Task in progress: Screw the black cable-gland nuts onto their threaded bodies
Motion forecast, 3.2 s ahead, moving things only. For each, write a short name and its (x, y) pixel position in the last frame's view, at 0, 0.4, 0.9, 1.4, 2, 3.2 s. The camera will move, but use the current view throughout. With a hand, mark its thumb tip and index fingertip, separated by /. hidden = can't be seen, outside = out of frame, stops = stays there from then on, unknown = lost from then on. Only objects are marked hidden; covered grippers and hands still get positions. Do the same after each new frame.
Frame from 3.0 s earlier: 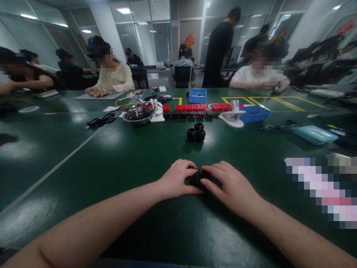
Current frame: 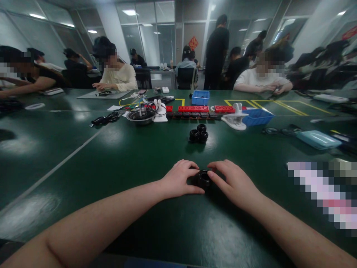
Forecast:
right hand: (209, 172)/(207, 170) (206, 183)/(205, 174) (205, 183)/(205, 173) (205, 184)/(204, 172) (205, 183)/(203, 172) (196, 190)/(193, 178)

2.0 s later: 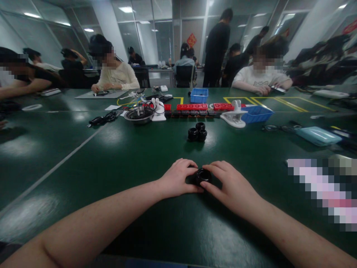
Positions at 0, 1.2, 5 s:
right hand: (203, 182)/(202, 171) (194, 189)/(191, 177) (203, 184)/(200, 170)

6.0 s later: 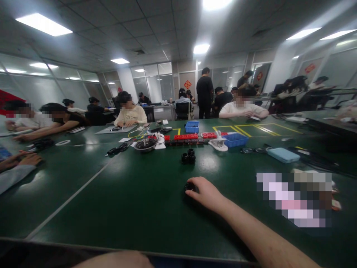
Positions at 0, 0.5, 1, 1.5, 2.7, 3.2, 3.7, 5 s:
left hand: outside/(162, 266) (191, 207)/(193, 180) (190, 202)/(190, 189) (190, 201)/(191, 189) (190, 201)/(191, 188) (190, 200)/(191, 188) (190, 200)/(191, 188) (191, 200)/(188, 191)
right hand: (187, 191)/(187, 183) (189, 189)/(187, 184) (189, 189)/(186, 184) (187, 191)/(182, 183) (192, 183)/(196, 187) (189, 189)/(188, 182) stops

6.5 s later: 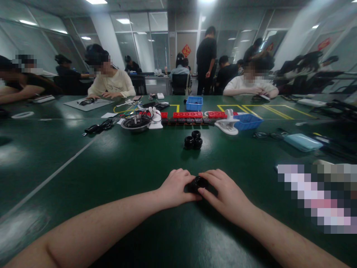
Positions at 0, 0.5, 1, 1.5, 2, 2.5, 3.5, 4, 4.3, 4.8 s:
left hand: (201, 199)/(195, 186) (201, 197)/(194, 187) (200, 196)/(191, 187) (195, 195)/(196, 185) (202, 200)/(195, 187) stops
right hand: (201, 188)/(197, 178) (199, 189)/(196, 178) (191, 198)/(187, 183) (194, 208)/(195, 211) (204, 178)/(205, 180) (200, 190)/(199, 179) (202, 191)/(197, 178) (201, 192)/(198, 180) (202, 193)/(198, 180) (201, 192)/(198, 177)

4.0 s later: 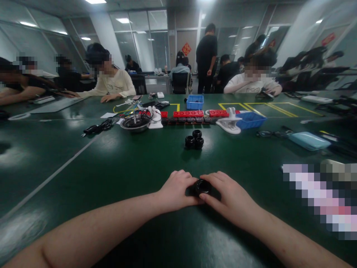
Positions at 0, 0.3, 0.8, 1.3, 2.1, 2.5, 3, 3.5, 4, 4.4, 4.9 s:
black cable gland with domed nut: (200, 188) (200, 189) (199, 188) (198, 189) (197, 189) (194, 192) (200, 189) stops
right hand: (203, 195)/(199, 181) (203, 196)/(200, 181) (203, 195)/(199, 178) (205, 190)/(200, 183) (201, 197)/(195, 185) (194, 210)/(187, 191) (200, 205)/(207, 214) (205, 183)/(205, 179) (203, 194)/(200, 183) stops

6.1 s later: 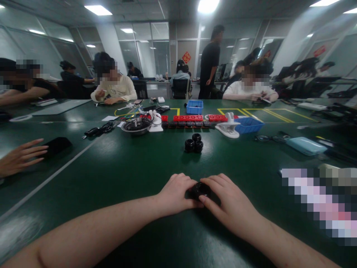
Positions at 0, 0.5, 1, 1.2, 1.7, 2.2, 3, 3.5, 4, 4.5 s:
right hand: (202, 195)/(199, 184) (204, 195)/(199, 184) (203, 195)/(199, 184) (202, 198)/(197, 184) (195, 211)/(189, 190) (199, 210)/(201, 217) (204, 190)/(202, 185) stops

